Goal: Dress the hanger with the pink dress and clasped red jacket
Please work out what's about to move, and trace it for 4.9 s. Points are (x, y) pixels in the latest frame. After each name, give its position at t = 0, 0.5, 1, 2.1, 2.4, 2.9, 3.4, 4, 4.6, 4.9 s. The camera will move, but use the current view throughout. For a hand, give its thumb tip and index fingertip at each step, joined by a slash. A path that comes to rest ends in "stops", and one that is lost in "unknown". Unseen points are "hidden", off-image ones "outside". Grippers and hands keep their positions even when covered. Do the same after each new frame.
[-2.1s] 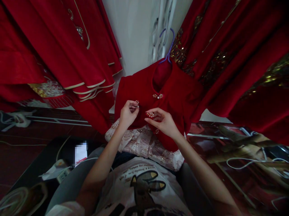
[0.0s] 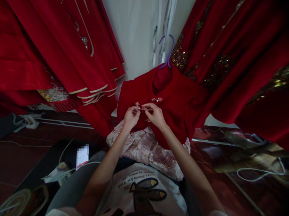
left hand: (139, 111)/(140, 108) (141, 109)/(141, 109) (141, 109)/(141, 108) (133, 127)/(126, 117) (137, 129)/(136, 124) (137, 126)/(136, 124) (139, 123)/(140, 123) (140, 126)/(141, 124) (128, 110)/(129, 109) (136, 123)/(137, 124)
right hand: (146, 109)/(142, 107) (145, 108)/(141, 105) (144, 106)/(142, 104) (150, 128)/(151, 123) (150, 127)/(150, 123) (148, 127)/(152, 126) (142, 125)/(145, 123) (142, 124)/(144, 124) (156, 115)/(154, 113) (150, 124)/(148, 123)

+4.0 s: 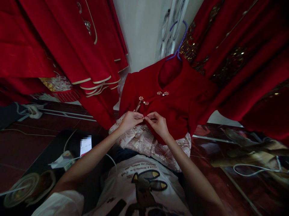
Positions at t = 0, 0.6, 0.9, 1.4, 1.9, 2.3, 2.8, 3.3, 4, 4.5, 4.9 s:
red jacket with pearl clasps: (161, 101) (160, 101) (160, 101) (160, 102) (161, 101) (161, 102) (162, 102) (164, 101) (164, 102) (164, 84) (169, 78)
left hand: (143, 120)/(144, 118) (133, 103)/(134, 102) (140, 117)/(141, 117) (142, 122)/(143, 120) (143, 120)/(143, 121) (144, 104)/(145, 100) (145, 105)/(146, 106) (163, 97)/(164, 92) (162, 95)/(162, 99) (149, 88)/(144, 94) unknown
right hand: (146, 118)/(148, 117) (161, 109)/(159, 107) (154, 117)/(152, 117) (147, 121)/(147, 119) (145, 121)/(147, 120) (151, 126)/(152, 124) (154, 127)/(155, 125) (160, 134)/(161, 131) (170, 126)/(165, 122) (162, 87)/(178, 81) (207, 76)/(209, 80)

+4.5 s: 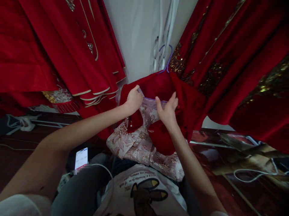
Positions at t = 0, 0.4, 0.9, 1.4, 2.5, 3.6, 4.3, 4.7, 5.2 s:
red jacket with pearl clasps: (158, 93) (162, 88) (120, 118) stops
pink brocade dress: (144, 139) (144, 139) (154, 133) (154, 133) (154, 143) (155, 137) (153, 134) stops
right hand: (157, 97)/(170, 90) (194, 86)/(197, 89) (197, 90)/(198, 98) (202, 91)/(202, 93) (204, 114)/(204, 116) (196, 85)/(196, 87) (197, 85)/(195, 84) (194, 86)/(193, 86) (187, 90)/(186, 89)

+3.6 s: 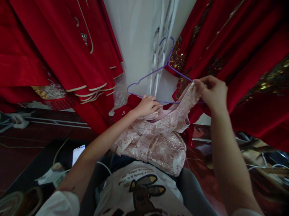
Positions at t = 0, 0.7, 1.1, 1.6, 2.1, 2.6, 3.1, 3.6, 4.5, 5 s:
red jacket with pearl clasps: (126, 109) (126, 109) (126, 109) (118, 114) (118, 114) (144, 85) (140, 91) (147, 92) (151, 89) (154, 88)
pink brocade dress: (154, 135) (152, 131) (150, 130) (151, 132) (152, 132) (154, 132) (152, 134) (151, 132) (153, 135) (150, 149)
left hand: (161, 107)/(158, 108) (117, 92)/(118, 95) (122, 82)/(124, 84) (122, 98)/(125, 98) (125, 98)/(125, 96) (137, 60)/(134, 58) (130, 74)/(128, 77) (156, 66)/(151, 71) (148, 76)/(146, 82) (150, 76)/(148, 82)
right hand: (196, 82)/(196, 84) (197, 82)/(195, 81) (195, 83)/(193, 83) (187, 87)/(185, 86) (187, 87)/(186, 86) (192, 88)/(192, 85) (197, 87)/(197, 82) (190, 82)/(189, 91) (174, 75)/(168, 90) (188, 83)/(187, 77)

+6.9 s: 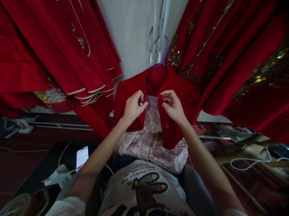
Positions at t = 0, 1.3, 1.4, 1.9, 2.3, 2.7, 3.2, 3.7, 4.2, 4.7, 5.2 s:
red jacket with pearl clasps: (157, 99) (156, 105) (156, 105) (156, 106) (156, 106) (156, 105) (154, 104) stops
left hand: (145, 103)/(144, 102) (155, 101)/(153, 101) (155, 101)/(153, 101) (155, 102)/(153, 101) (155, 102)/(154, 102) (155, 103)/(155, 103) (140, 104)/(141, 104) (134, 111)/(132, 106) (133, 108)/(132, 105) (137, 108)/(137, 104) (137, 108)/(137, 105)
right hand: (163, 104)/(162, 96) (158, 99)/(156, 94) (158, 99)/(158, 94) (157, 101)/(158, 93) (156, 101)/(158, 94) (157, 103)/(157, 93) (158, 116)/(157, 105) (176, 114)/(179, 107) (152, 120)/(148, 117) (139, 108)/(140, 106) (139, 106)/(140, 105)

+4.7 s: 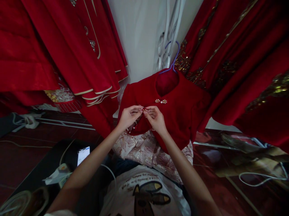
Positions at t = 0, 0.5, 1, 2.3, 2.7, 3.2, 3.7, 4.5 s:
left hand: (143, 112)/(143, 108) (143, 112)/(143, 109) (143, 110)/(144, 108) (140, 133)/(142, 131) (141, 131)/(141, 130) (140, 128)/(140, 127) (141, 129)/(140, 127) (144, 131)/(142, 130)
right hand: (145, 112)/(146, 109) (145, 110)/(146, 109) (146, 109)/(146, 108) (146, 131)/(148, 130) (144, 129)/(145, 129) (146, 129)/(145, 129) (152, 127)/(151, 126) (146, 131)/(146, 129)

